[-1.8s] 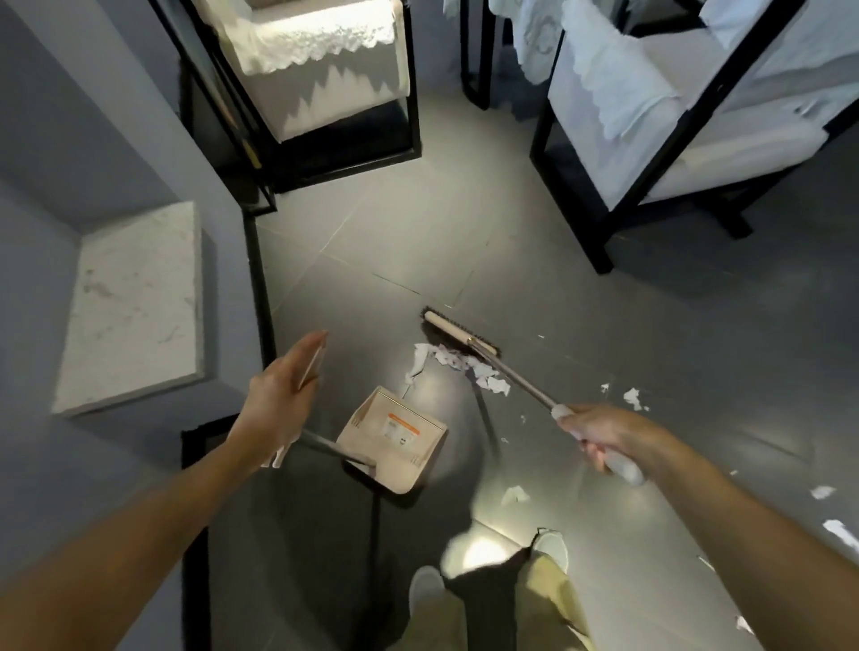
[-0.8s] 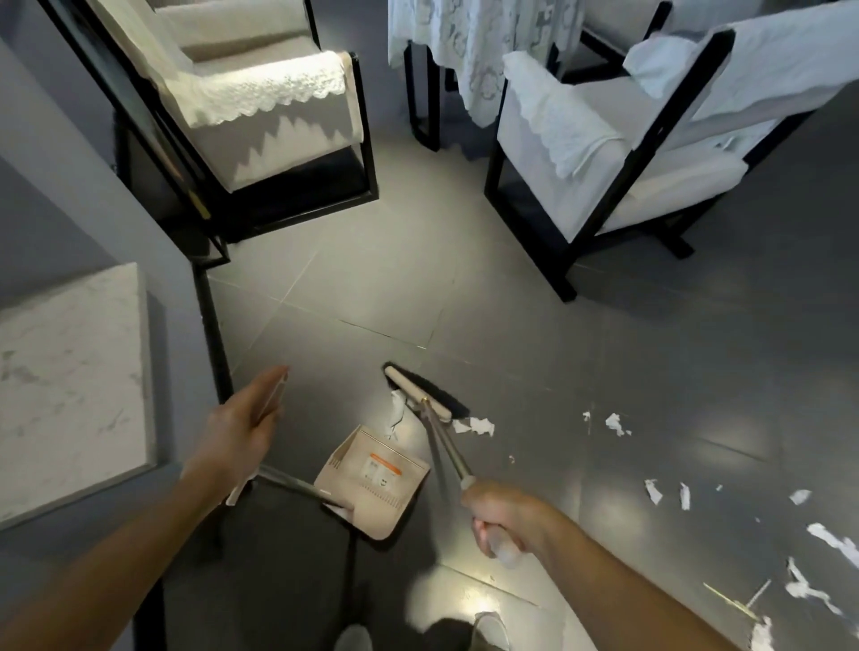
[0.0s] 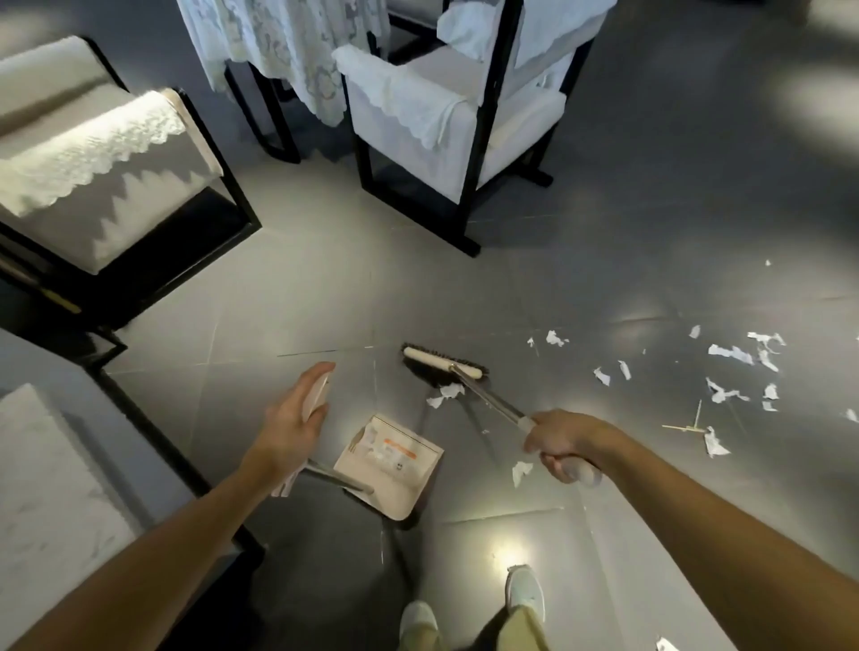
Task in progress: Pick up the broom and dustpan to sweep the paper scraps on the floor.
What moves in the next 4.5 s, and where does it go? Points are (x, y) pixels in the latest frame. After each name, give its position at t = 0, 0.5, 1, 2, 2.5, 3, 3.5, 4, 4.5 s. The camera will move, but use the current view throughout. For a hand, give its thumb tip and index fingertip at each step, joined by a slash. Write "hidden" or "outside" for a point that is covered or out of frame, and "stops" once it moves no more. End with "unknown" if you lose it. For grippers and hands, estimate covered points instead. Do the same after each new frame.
beige broom with metal handle: (491, 400) (474, 466) (562, 485) (499, 634) outside outside outside outside (573, 633)
beige long-handled dustpan: (384, 467) (402, 466) (455, 484) (433, 548) outside outside outside outside (498, 558)
bunch of white paper scraps: (389, 452) (407, 452) (454, 469) (446, 531) outside outside outside outside (505, 540)
left hand: (327, 401)/(334, 363) (347, 374)/(358, 337) (406, 414)/(425, 378) (440, 454)/(472, 430) (626, 624)/(679, 622) outside outside (660, 618)/(720, 617) (525, 464)/(560, 443)
right hand: (527, 445)/(523, 450) (521, 523)/(520, 522) (606, 586)/(596, 561) outside outside outside outside outside outside

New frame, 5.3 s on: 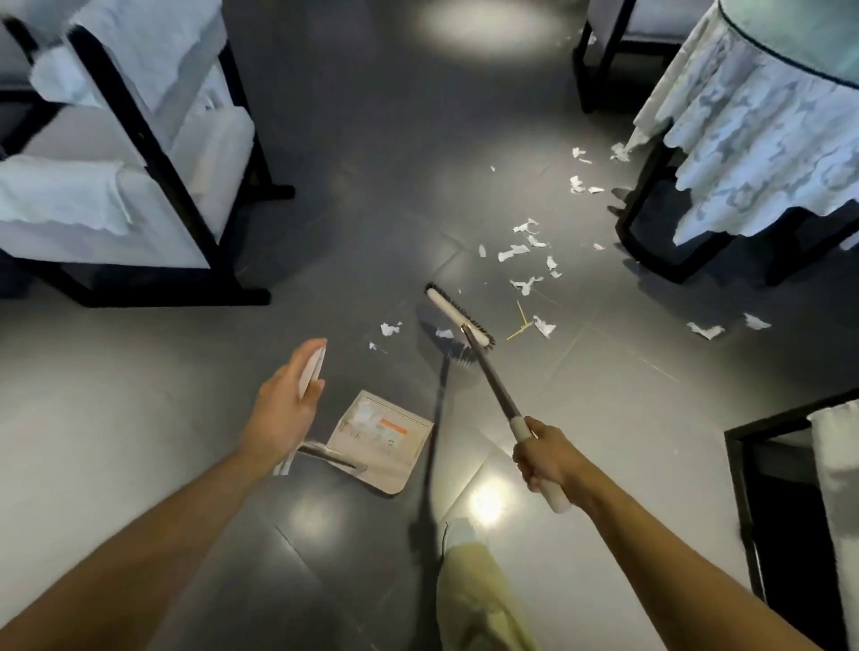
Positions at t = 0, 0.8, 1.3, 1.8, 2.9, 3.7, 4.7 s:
beige broom with metal handle: (491, 377) (424, 285) (337, 286) (429, 242) (503, 210) (543, 157) (495, 161)
beige long-handled dustpan: (374, 442) (313, 306) (292, 284) (336, 250) (465, 220) (429, 154) (446, 153)
bunch of white paper scraps: (376, 427) (316, 297) (295, 275) (342, 241) (469, 213) (433, 148) (452, 147)
scattered white paper scraps: (528, 252) (528, 252) (528, 252) (528, 252) (528, 252) (528, 252) (454, 139)
left hand: (317, 380)/(323, 341) (258, 261)/(266, 232) (271, 226)/(278, 200) (312, 199)/(324, 175) (464, 170)/(480, 148) (415, 128)/(423, 113) (447, 103)/(457, 85)
right hand: (517, 449)/(509, 432) (429, 327)/(431, 327) (358, 316)/(360, 320) (446, 285)/(442, 280) (516, 237)/(510, 232) (540, 185)/(542, 191) (516, 177)/(510, 177)

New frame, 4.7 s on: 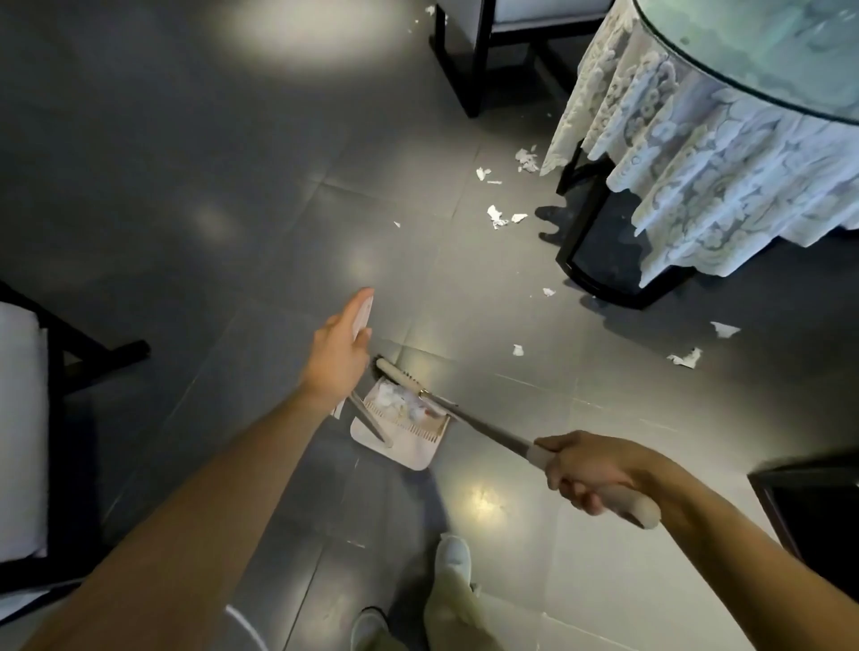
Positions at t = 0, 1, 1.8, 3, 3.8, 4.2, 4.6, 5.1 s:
beige broom with metal handle: (489, 430) (333, 444) (381, 423) (342, 484) (559, 274) (592, 228) (507, 219) (444, 126)
beige long-handled dustpan: (397, 423) (183, 555) (262, 467) (278, 450) (423, 262) (455, 221) (453, 201) (382, 168)
bunch of white paper scraps: (401, 405) (184, 532) (268, 448) (288, 439) (426, 248) (459, 210) (458, 191) (386, 155)
left hand: (364, 328)/(369, 290) (90, 493)/(90, 445) (207, 413)/(219, 372) (252, 356)/(275, 323) (375, 202)/(389, 176) (425, 167)/(436, 144) (430, 153)/(441, 128) (349, 127)/(360, 103)
right hand: (549, 481)/(527, 459) (369, 492)/(368, 495) (427, 488)/(421, 473) (360, 565)/(360, 529) (572, 330)/(568, 319) (611, 270)/(603, 269) (514, 255)/(509, 252) (476, 155)/(469, 149)

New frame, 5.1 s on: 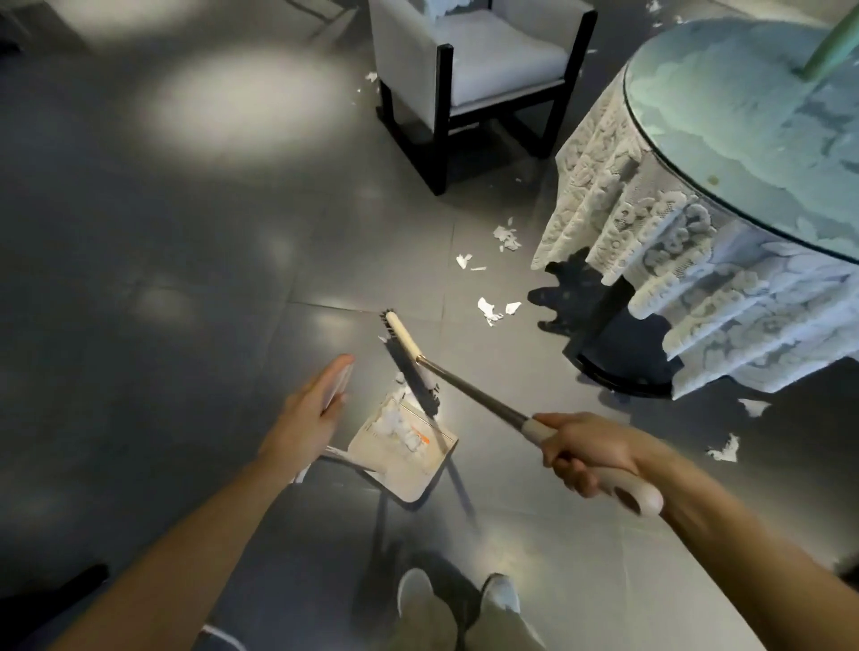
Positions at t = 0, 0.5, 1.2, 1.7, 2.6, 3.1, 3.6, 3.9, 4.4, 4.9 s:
beige broom with metal handle: (481, 396) (420, 284) (311, 393) (401, 294) (509, 266) (440, 201) (483, 142) (510, 139) (469, 159) (377, 197)
beige long-handled dustpan: (399, 448) (318, 354) (260, 386) (324, 327) (420, 226) (379, 193) (372, 156) (377, 133) (375, 144) (340, 187)
bunch of white paper scraps: (401, 425) (318, 340) (270, 376) (329, 315) (428, 221) (390, 186) (380, 151) (383, 128) (385, 140) (349, 180)
cluster of torn white paper scraps: (493, 276) (493, 276) (493, 276) (493, 276) (493, 276) (493, 276) (493, 276) (493, 276) (433, 157) (344, 169)
left hand: (343, 394)/(353, 359) (258, 311)/(264, 277) (217, 317)/(226, 285) (279, 273)/(291, 245) (410, 177)/(425, 156) (388, 157)/(406, 134) (359, 116)/(375, 98) (347, 111)/(362, 82) (350, 122)/(365, 98) (333, 130)/(348, 111)
right hand: (543, 460)/(519, 423) (444, 318)/(441, 319) (335, 440)/(331, 445) (426, 339)/(415, 330) (500, 314)/(510, 310) (453, 234)/(450, 229) (494, 177)/(485, 168) (519, 163)/(512, 169) (487, 182)/(480, 195) (405, 231)/(395, 219)

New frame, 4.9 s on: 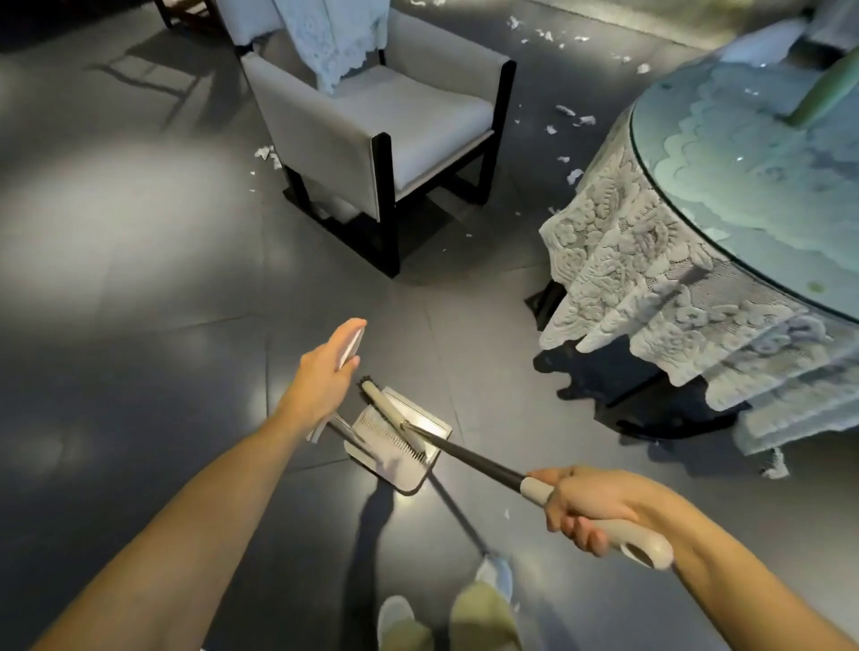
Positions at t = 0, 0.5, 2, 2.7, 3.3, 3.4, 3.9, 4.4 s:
beige broom with metal handle: (472, 459) (577, 596) (497, 411) (548, 85) outside outside outside outside
beige long-handled dustpan: (395, 440) (416, 603) (410, 461) (484, 107) outside outside outside outside
bunch of white paper scraps: (403, 424) (425, 582) (421, 453) (495, 101) outside outside outside outside
left hand: (354, 356)/(364, 323) (347, 515)/(362, 473) (359, 363)/(374, 309) (466, 50)/(474, 10) outside outside outside outside
right hand: (558, 527)/(522, 497) outside (506, 488)/(497, 494) (558, 136)/(561, 119) (624, 23)/(624, 12) (637, 4)/outside outside outside

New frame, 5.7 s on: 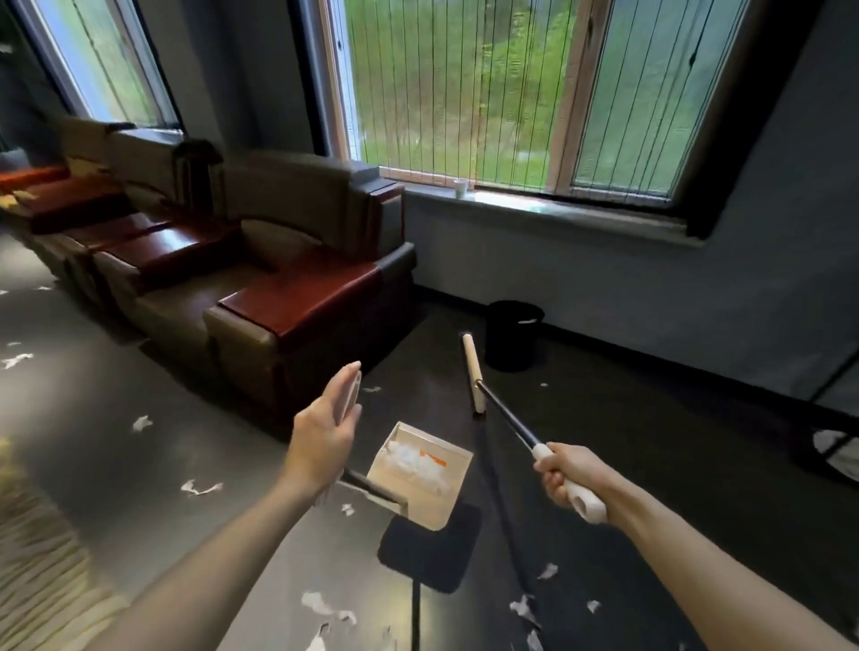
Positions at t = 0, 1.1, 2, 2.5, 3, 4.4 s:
beige broom with metal handle: (510, 416) (511, 215) (529, 223) (533, 229) stops
beige long-handled dustpan: (415, 475) (453, 214) (487, 212) (486, 223) (485, 218) (474, 207)
bunch of white paper scraps: (417, 464) (456, 209) (495, 219) (494, 229) (492, 230) (487, 216)
left hand: (360, 407)/(357, 362) (440, 185)/(446, 164) (492, 256)/(503, 246) (495, 261)/(510, 246) (482, 276)/(502, 260) (507, 172)/(512, 160)
right hand: (537, 473)/(533, 446) (521, 237)/(521, 231) (533, 244)/(535, 239) (538, 248)/(542, 243) stops

